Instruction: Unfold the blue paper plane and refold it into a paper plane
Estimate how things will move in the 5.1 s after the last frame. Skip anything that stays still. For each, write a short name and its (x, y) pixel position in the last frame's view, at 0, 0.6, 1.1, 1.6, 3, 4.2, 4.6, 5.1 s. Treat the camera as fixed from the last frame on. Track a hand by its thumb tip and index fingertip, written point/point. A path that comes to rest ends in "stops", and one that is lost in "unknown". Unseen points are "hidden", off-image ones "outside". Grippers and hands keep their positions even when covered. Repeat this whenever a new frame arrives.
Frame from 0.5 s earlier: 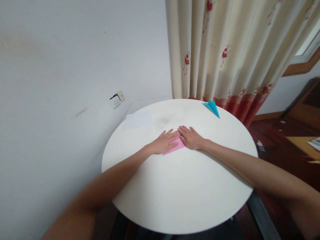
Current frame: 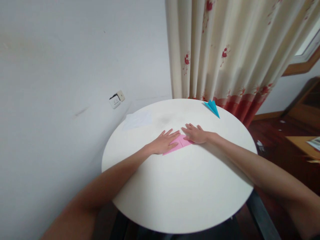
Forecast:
right hand: (184, 138)/(182, 129) (195, 124)/(190, 121) (186, 137)/(184, 126) (185, 135)/(184, 126) (184, 134)/(181, 129) (185, 133)/(181, 130) (182, 136)/(181, 139) (179, 136)/(181, 140)

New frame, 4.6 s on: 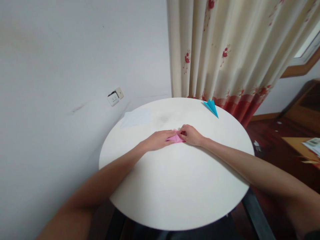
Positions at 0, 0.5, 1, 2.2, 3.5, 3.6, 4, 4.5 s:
pink folded paper: (177, 138) (176, 138) (175, 135) (174, 132) (171, 129) (172, 129) (175, 126) (175, 128)
left hand: (176, 141)/(180, 134) (175, 140)/(179, 133) (171, 134)/(174, 128) (172, 127)/(172, 121) (166, 120)/(172, 119) (165, 119)/(171, 118) (172, 126)/(174, 123) (172, 133)/(173, 127)
right hand: (181, 135)/(180, 137) (178, 134)/(179, 138) (177, 134)/(174, 132) (180, 130)/(174, 123) (175, 129)/(179, 116) (175, 129)/(177, 121) (179, 128)/(183, 129) (180, 128)/(183, 130)

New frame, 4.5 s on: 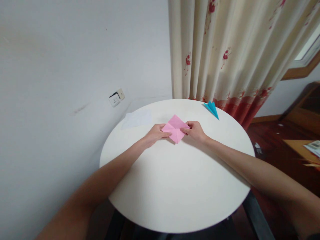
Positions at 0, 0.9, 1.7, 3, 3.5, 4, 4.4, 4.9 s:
pink folded paper: (176, 129) (172, 131) (173, 133) (176, 127) (179, 137) (179, 144) (180, 145) (177, 131)
left hand: (173, 134)/(174, 128) (173, 127)/(172, 128) (172, 127)/(172, 129) (174, 131)/(173, 136) (175, 140)/(174, 143) (178, 139)/(174, 145) (178, 140)/(174, 146) (174, 129)/(173, 125)
right hand: (181, 129)/(184, 131) (175, 135)/(176, 136) (175, 140)/(176, 139) (183, 124)/(185, 130) (180, 133)/(184, 135) (177, 135)/(181, 136) (183, 122)/(185, 129) (181, 128)/(184, 131)

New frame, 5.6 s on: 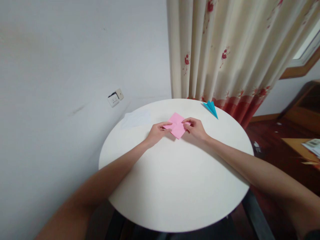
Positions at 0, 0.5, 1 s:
left hand: (174, 130)/(172, 124) (173, 130)/(172, 124) (169, 125)/(170, 127)
right hand: (185, 125)/(183, 123) (184, 125)/(181, 124) (179, 129)/(178, 126)

